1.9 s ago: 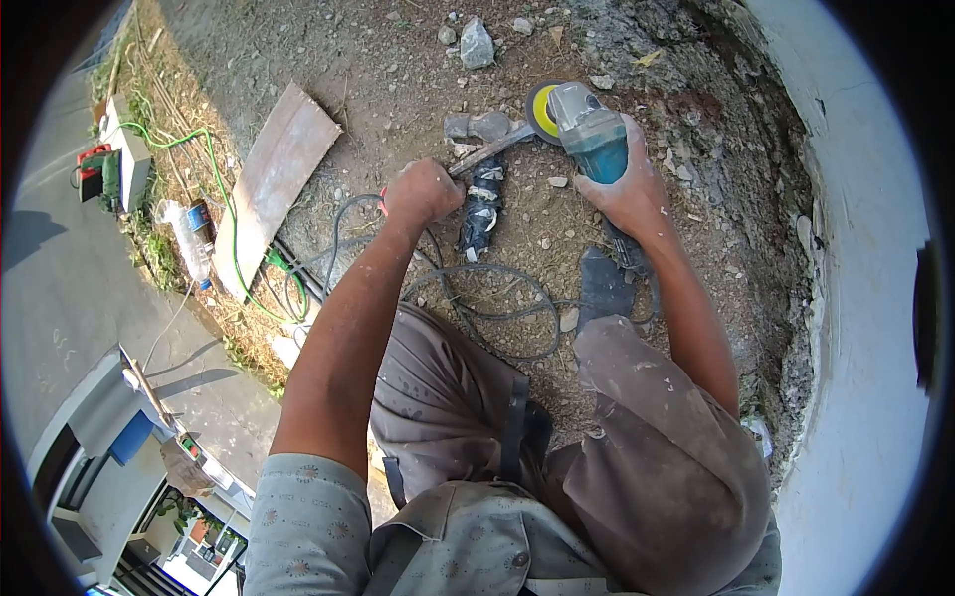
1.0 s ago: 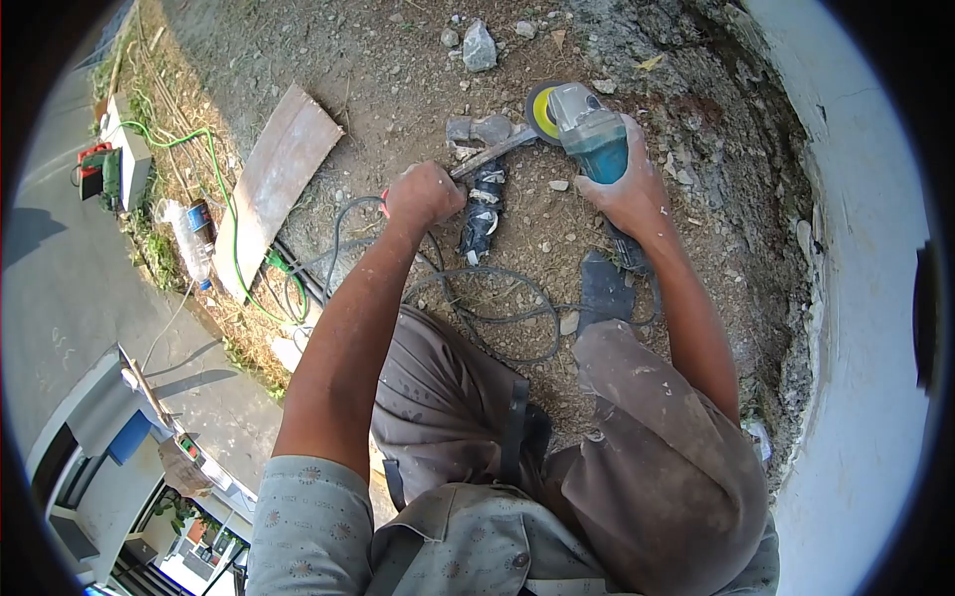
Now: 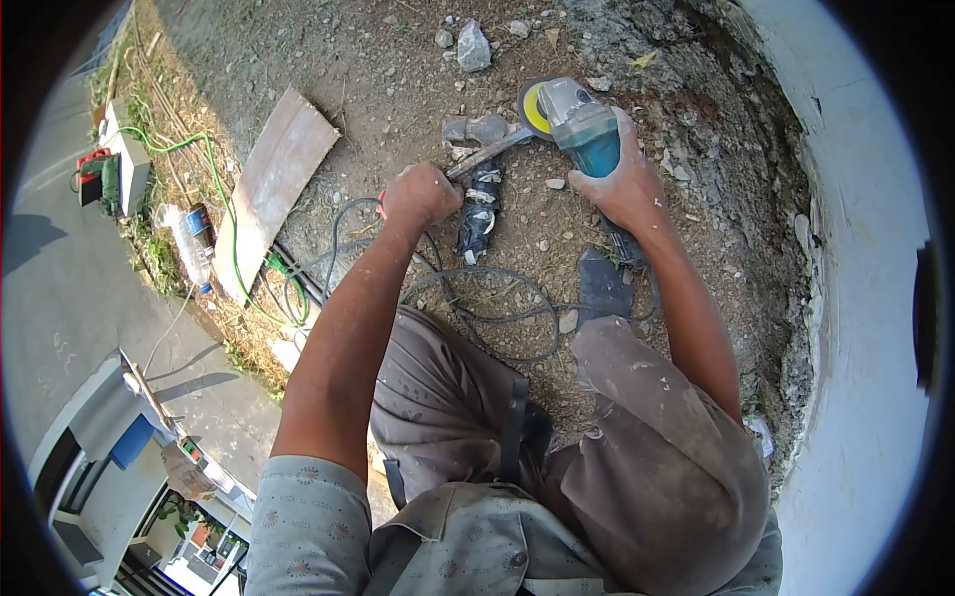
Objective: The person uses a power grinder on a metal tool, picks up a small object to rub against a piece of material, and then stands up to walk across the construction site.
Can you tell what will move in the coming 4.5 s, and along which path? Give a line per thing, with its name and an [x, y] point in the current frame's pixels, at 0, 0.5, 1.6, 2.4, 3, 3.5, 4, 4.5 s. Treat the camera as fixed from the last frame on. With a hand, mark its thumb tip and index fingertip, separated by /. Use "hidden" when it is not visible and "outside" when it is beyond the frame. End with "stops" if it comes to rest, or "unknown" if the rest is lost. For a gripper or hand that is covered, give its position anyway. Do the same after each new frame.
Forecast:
teal angle grinder with yellow disc: [583, 128] [595, 130] [591, 147] [593, 148] [596, 153] [605, 173] [604, 176] [597, 132]
right hand: [576, 176]/[618, 110] [583, 174]/[631, 112] [582, 193]/[624, 127] [586, 191]/[628, 124] [590, 198]/[630, 130] [595, 219]/[638, 153] [594, 221]/[637, 156] [587, 180]/[630, 116]

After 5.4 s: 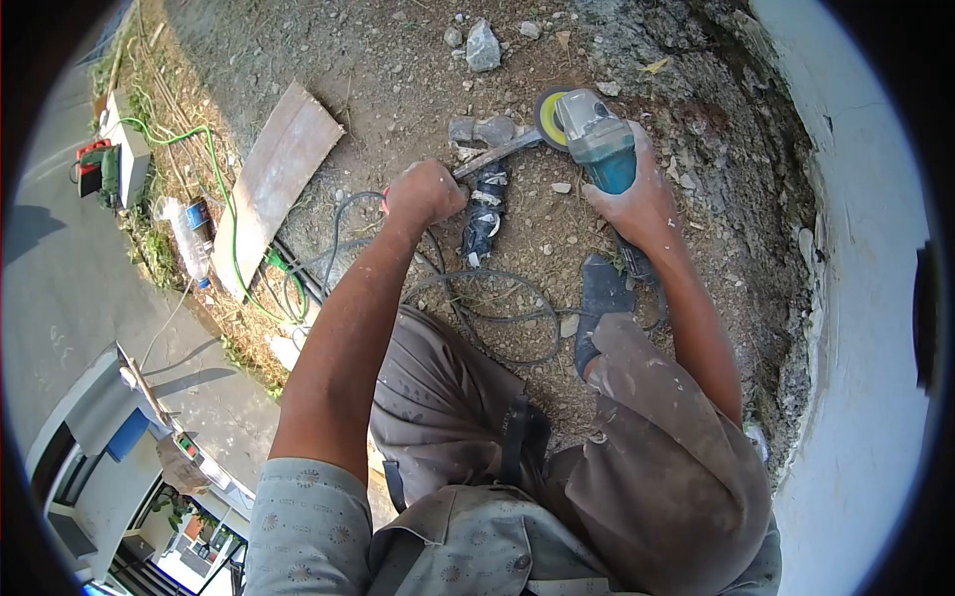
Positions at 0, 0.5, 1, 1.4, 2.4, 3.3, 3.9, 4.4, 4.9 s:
teal angle grinder with yellow disc: [601, 143] [625, 144] [594, 161] [598, 169] [586, 174] [583, 183] stops
left hand: [458, 191]/[436, 191] [472, 196]/[451, 187] [477, 189]/[457, 192] stops
right hand: [593, 188]/[636, 122] [607, 188]/[661, 129] [586, 202]/[631, 139] [590, 211]/[636, 150] [578, 217]/[622, 152] [577, 225]/[619, 159] stops

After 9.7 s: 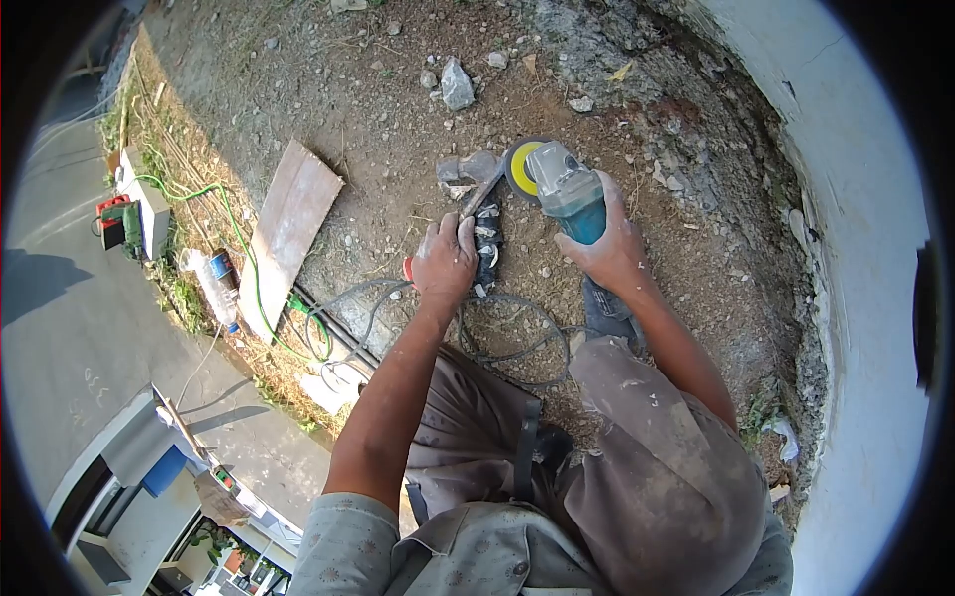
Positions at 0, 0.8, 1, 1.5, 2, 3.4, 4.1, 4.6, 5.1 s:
teal angle grinder with yellow disc: [570, 194] [570, 198] [570, 202] [573, 201] [573, 198] [580, 172] stops
right hand: [565, 236]/[604, 167] [565, 240]/[602, 172] [566, 242]/[602, 175] [568, 243]/[607, 176] [569, 240]/[605, 173] [573, 218]/[609, 148] [566, 210]/[603, 143] stops

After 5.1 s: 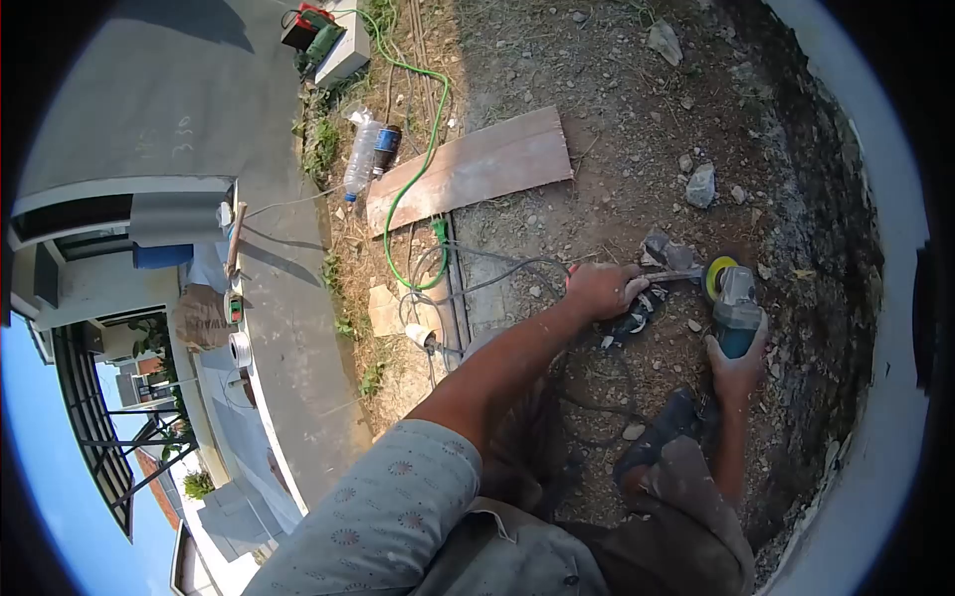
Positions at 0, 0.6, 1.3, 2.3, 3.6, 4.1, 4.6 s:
teal angle grinder with yellow disc: [737, 314] [733, 324] [734, 323] [741, 339] [751, 353] [746, 336] [738, 324]
right hand: [713, 340]/[764, 310] [711, 348]/[762, 318] [709, 353]/[758, 323] [718, 364]/[771, 337] [725, 377]/[775, 354] [723, 366]/[771, 331] [719, 354]/[769, 315]

